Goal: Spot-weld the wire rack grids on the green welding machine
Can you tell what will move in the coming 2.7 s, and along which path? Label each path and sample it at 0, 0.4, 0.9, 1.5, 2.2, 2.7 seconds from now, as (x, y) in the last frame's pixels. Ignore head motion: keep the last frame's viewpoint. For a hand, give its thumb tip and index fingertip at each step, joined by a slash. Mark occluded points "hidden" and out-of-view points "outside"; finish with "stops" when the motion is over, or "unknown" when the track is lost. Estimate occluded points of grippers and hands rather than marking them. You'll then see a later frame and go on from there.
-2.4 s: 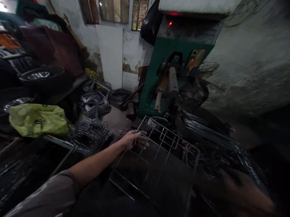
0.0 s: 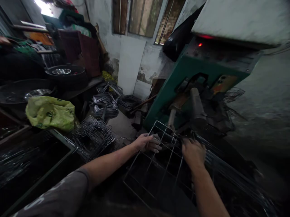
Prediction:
wire rack grid: (167, 164) (168, 164) (166, 165) (160, 164) (157, 159) (158, 159)
left hand: (154, 135)/(158, 137) (154, 135)/(158, 137) (150, 136)/(153, 138) (138, 136)/(141, 136) (138, 133)/(142, 132) (139, 133)/(142, 132)
right hand: (185, 142)/(183, 140) (185, 141)/(182, 139) (209, 166)/(212, 166) (194, 167)/(191, 169) (191, 158)/(190, 166) (192, 159)/(190, 164)

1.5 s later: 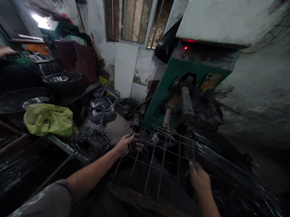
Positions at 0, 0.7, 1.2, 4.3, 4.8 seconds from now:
wire rack grid: (156, 162) (153, 157) (155, 157) (157, 176) (157, 177)
left hand: (134, 136)/(137, 135) (134, 132)/(138, 132) (134, 132)/(138, 132) (133, 151)/(139, 153) (134, 151)/(138, 155)
right hand: (189, 161)/(187, 165) (186, 153)/(186, 161) (187, 154)/(186, 160) unknown

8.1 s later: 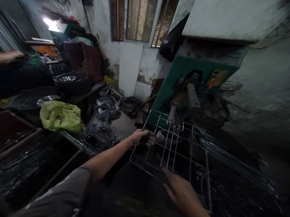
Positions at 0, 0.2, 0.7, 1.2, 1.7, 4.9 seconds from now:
wire rack grid: (173, 151) (174, 149) (173, 148) (175, 139) (167, 115) (160, 137)
long U-shaped wire: (173, 148) (173, 147) (173, 147) (175, 138) (166, 113) hidden
left hand: (149, 131)/(153, 135) (150, 130)/(153, 133) (151, 129)/(154, 133) (151, 125)/(154, 128) (147, 111)/(151, 111) (139, 138)/(134, 140)
right hand: (167, 183)/(161, 170) (168, 180)/(162, 167) (168, 178)/(164, 166) (176, 169)/(170, 157) (182, 148)/(181, 142) (190, 179)/(188, 179)

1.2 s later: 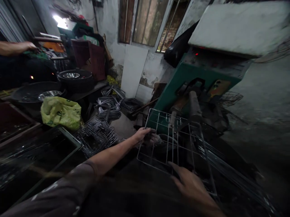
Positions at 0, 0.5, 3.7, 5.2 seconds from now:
wire rack grid: (174, 145) (168, 120) (160, 142) (161, 138)
long U-shaped wire: (174, 143) (167, 118) hidden hidden
left hand: (151, 129)/(154, 132) (148, 114)/(152, 115) (139, 141)/(134, 143) (143, 139)/(137, 140)
right hand: (174, 175)/(168, 163) (182, 155)/(181, 148) (188, 187)/(186, 187) (169, 138)/(172, 140)

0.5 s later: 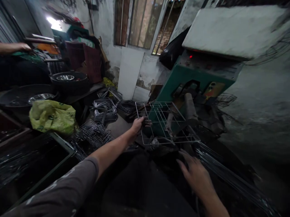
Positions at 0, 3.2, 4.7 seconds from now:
wire rack grid: (164, 122) (156, 146) (157, 142)
left hand: (144, 117)/(148, 118) (134, 146)/(129, 148) (138, 143)/(133, 145)
right hand: (179, 160)/(177, 153) (186, 195)/(184, 194) (166, 141)/(169, 144)

